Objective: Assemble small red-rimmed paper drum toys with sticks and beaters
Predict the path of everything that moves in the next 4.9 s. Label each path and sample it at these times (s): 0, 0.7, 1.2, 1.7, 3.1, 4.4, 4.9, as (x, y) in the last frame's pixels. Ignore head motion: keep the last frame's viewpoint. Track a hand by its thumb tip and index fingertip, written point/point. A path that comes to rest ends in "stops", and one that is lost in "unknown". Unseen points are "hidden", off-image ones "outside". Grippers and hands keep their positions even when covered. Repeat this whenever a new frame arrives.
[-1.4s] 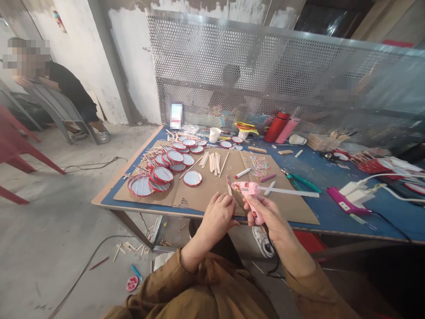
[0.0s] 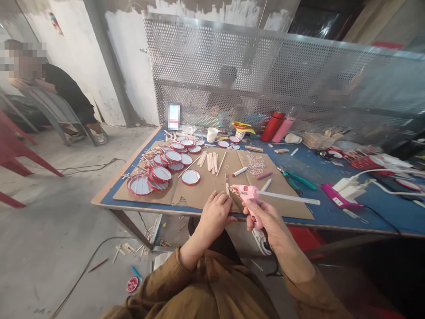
pink hot glue gun: (250, 196) (252, 199) (254, 202) (255, 203) (253, 202) (248, 195) (260, 204)
right hand: (246, 200)/(245, 205) (248, 204)/(247, 210) (248, 207)/(249, 214) (249, 208)/(250, 214) (248, 207)/(249, 213) (245, 199)/(247, 205) (256, 209)/(253, 213)

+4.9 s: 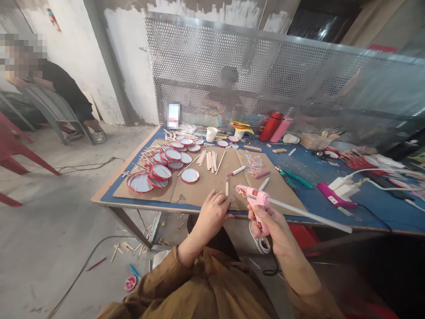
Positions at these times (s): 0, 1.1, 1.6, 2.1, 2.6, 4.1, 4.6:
pink hot glue gun: (258, 199) (286, 186) stops
red-rimmed paper drum: (190, 175) (190, 175) (190, 175) (188, 175) (200, 171) (204, 198) (205, 197)
left hand: (232, 219)/(231, 205) (222, 193)/(218, 200) (212, 188)/(210, 205) (164, 171)/(180, 187) (185, 170)/(186, 174) (209, 185)/(204, 182) (209, 183)/(202, 187)
right hand: (254, 206)/(251, 210) (291, 192)/(289, 183) (273, 172)/(272, 170) (185, 183)/(188, 165) (194, 176)/(203, 154) (205, 181)/(205, 183) (215, 175)/(216, 180)

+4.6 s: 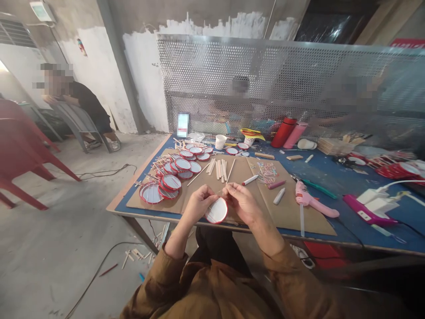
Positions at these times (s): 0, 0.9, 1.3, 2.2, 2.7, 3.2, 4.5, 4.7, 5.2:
red-rimmed paper drum: (216, 210) (224, 216) (224, 216) (225, 215) (225, 210) (227, 215) (215, 224) (217, 224) (223, 221)
left hand: (219, 195)/(212, 199) (220, 204)/(217, 209) (217, 203)/(216, 210) (217, 199)/(217, 198) (222, 205)/(216, 200) (222, 206)/(223, 203) (220, 209)/(221, 213) (220, 209)/(222, 212) (220, 206)/(224, 207)
right hand: (226, 187)/(227, 192) (238, 216)/(235, 220) (235, 215)/(233, 216) (233, 212)/(234, 216) (237, 214)/(239, 211) (227, 225)/(234, 203) (228, 217)/(223, 218) (232, 214)/(228, 215) (219, 230)/(226, 204)

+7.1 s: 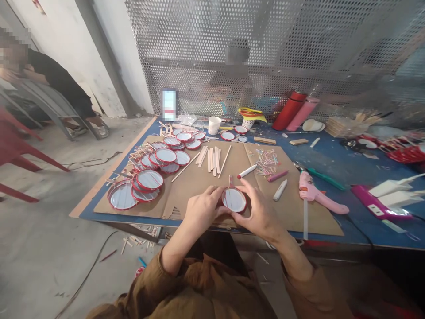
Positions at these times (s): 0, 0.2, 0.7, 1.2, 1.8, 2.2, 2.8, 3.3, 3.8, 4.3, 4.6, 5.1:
left hand: (231, 209)/(226, 189) (228, 208)/(227, 189) (227, 206)/(227, 192) (225, 206)/(228, 190) (227, 203)/(225, 185) (201, 179)/(201, 175) (207, 184)/(209, 183) (211, 187)/(213, 185) (226, 206)/(219, 184) (225, 203)/(228, 188) (224, 204)/(228, 190) (209, 182)/(214, 177)
right hand: (233, 209)/(239, 178) (232, 209)/(238, 179) (231, 207)/(235, 179) (232, 206)/(234, 185) (230, 207)/(233, 191) (232, 205)/(235, 185) (212, 213)/(221, 187) (211, 213)/(220, 189) (224, 207)/(236, 178) (226, 208)/(232, 180) (226, 207)/(231, 181) (231, 203)/(233, 177)

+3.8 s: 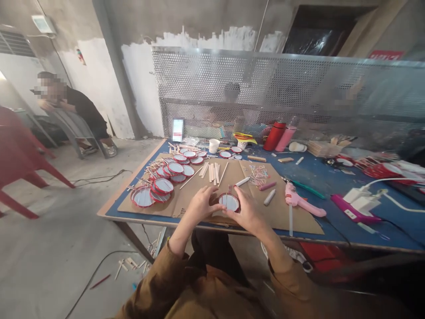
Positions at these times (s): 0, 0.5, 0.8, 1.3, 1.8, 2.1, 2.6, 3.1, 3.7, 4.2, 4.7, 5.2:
thin wooden stick: (223, 174) (223, 174) (223, 174) (223, 174) (223, 174) (223, 174) (224, 171) (225, 166) (205, 188) (198, 185) (177, 180) (205, 189)
green-handled cutting pliers: (303, 186) (303, 186) (303, 186) (303, 186) (303, 186) (303, 186) (303, 186) (303, 186) (303, 186) (304, 177) (305, 168) (294, 155)
left hand: (226, 207)/(220, 189) (225, 205)/(227, 193) (225, 206)/(227, 195) (212, 187)/(216, 184) (209, 187)/(213, 189) (219, 197)/(218, 202) (214, 190)/(215, 198) (203, 182)/(203, 178) (209, 185)/(212, 189) (201, 182)/(206, 184) (183, 178)/(186, 176) (207, 185)/(209, 189)
right hand: (224, 209)/(233, 185) (226, 210)/(231, 187) (226, 209)/(230, 187) (230, 205)/(231, 185) (239, 179)/(237, 176) (230, 175)/(228, 176) (223, 176)/(222, 179) (227, 165)/(223, 163) (256, 185)/(255, 193) unknown

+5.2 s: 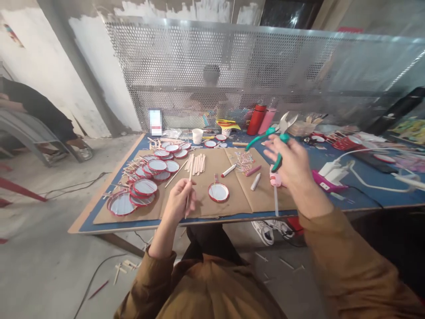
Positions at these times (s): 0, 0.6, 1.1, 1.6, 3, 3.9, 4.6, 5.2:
thin wooden stick: (189, 186) (202, 185) (196, 187) (212, 187) (208, 203) (200, 211) (198, 210) (188, 210)
green-handled cutting pliers: (274, 138) (234, 196) (225, 216) (235, 222) (234, 220) (233, 226) (230, 228) (254, 202)
left hand: (191, 181)/(193, 185) (204, 195)/(206, 192) (204, 204)/(196, 200) (205, 195)/(205, 202) (213, 206)/(209, 211) (211, 205)/(206, 211) (208, 206)/(205, 210) (195, 190)/(197, 196)
right hand: (274, 139)/(270, 140) (241, 192)/(229, 192) (220, 210)/(212, 201) (229, 212)/(223, 212) (224, 217)/(221, 214) (222, 221)/(222, 219) (222, 223)/(217, 220) (241, 195)/(236, 190)

